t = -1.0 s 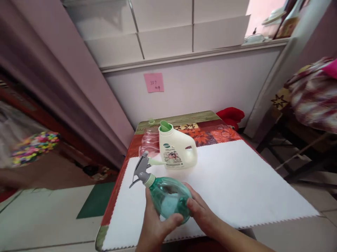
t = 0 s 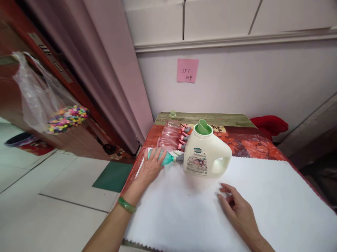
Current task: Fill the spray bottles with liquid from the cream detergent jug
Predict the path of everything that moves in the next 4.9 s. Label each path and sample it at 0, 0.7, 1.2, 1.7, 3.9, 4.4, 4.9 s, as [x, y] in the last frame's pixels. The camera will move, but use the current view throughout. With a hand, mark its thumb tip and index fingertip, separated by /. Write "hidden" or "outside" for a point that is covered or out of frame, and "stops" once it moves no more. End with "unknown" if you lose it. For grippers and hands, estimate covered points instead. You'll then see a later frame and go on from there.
green translucent spray bottle: [161, 157] [164, 152] stops
grey and green spray head with tube: [179, 158] [181, 152] stops
cream detergent jug: [205, 152] [205, 152] [205, 152] [205, 152] [153, 164] stops
left hand: [162, 164]/[166, 152] [166, 161]/[164, 142] [156, 171]/[144, 162] [151, 170]/[142, 162] [175, 194]/[166, 183] [246, 209]/[243, 220] [244, 157]/[238, 168]
right hand: [221, 196]/[222, 186] [219, 194]/[221, 187] [223, 199]/[225, 185] [239, 192]/[245, 176] [255, 205]/[247, 202] [251, 207]/[248, 214] [256, 160]/[250, 173]

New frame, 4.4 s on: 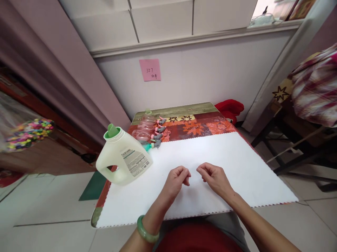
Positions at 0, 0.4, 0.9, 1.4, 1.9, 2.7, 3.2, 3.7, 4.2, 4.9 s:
green translucent spray bottle: [146, 147] [146, 147] [146, 147] [146, 147] [146, 147] [146, 149] [176, 145] [182, 149] stops
grey and green spray head with tube: [156, 144] [156, 144] [156, 144] [156, 144] [156, 144] [160, 142] [183, 131] [185, 132] stops
left hand: [190, 169]/[191, 178] [183, 133]/[184, 143] [176, 109]/[187, 128] [177, 108]/[187, 127] [177, 149]/[174, 143] [162, 147]/[166, 147] [178, 135]/[180, 133] [186, 145]/[170, 138] [187, 150]/[175, 141] [184, 149]/[179, 144]
right hand: [198, 169]/[198, 175] [193, 134]/[194, 145] [200, 105]/[193, 127] [197, 107]/[191, 127] [196, 131]/[197, 140] [197, 135]/[198, 142] [190, 143]/[191, 136] [183, 152]/[184, 138] [188, 150]/[184, 136] [174, 136]/[178, 140]

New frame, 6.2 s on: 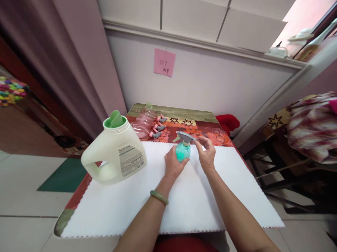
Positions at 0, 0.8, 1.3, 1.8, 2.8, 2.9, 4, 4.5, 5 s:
green translucent spray bottle: [182, 152] [180, 152] [180, 152] [180, 151] [180, 151] [180, 150] [181, 149] [183, 145] [185, 145]
grey and green spray head with tube: [185, 137] [185, 139] [184, 138] [184, 137] [223, 131] [223, 148] [226, 156] stops
left hand: [188, 158]/[179, 146] [187, 158]/[176, 145] [187, 158]/[175, 146] [186, 158]/[176, 146] [186, 158]/[175, 146] [186, 157]/[175, 146] [189, 156]/[178, 144] [189, 152]/[180, 141] [190, 154]/[180, 138]
right hand: [194, 142]/[198, 138] [185, 145]/[183, 143] [181, 144]/[189, 139] [181, 145]/[186, 138] [226, 133]/[223, 133] [227, 148]/[225, 149] [202, 143]/[201, 141] [202, 141]/[200, 140] [188, 146]/[191, 137]

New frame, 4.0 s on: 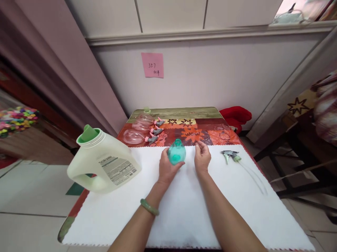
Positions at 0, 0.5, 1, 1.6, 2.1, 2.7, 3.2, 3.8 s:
cream detergent jug: [104, 163] [104, 163] [104, 163] [104, 163] [106, 165] [127, 165] [127, 165] [124, 163]
left hand: [183, 161]/[171, 148] [185, 156]/[174, 144] [185, 158]/[174, 142] [99, 194]/[65, 195] [89, 172]/[91, 173] [109, 164]/[106, 164] [100, 175]/[84, 167] [105, 178]/[106, 165]
right hand: [198, 145]/[198, 142] [198, 142]/[198, 141] [180, 150]/[186, 139] [184, 167]/[186, 147] [163, 153]/[155, 156] [142, 174]/[147, 157] [144, 171]/[147, 156] [145, 167]/[149, 152]

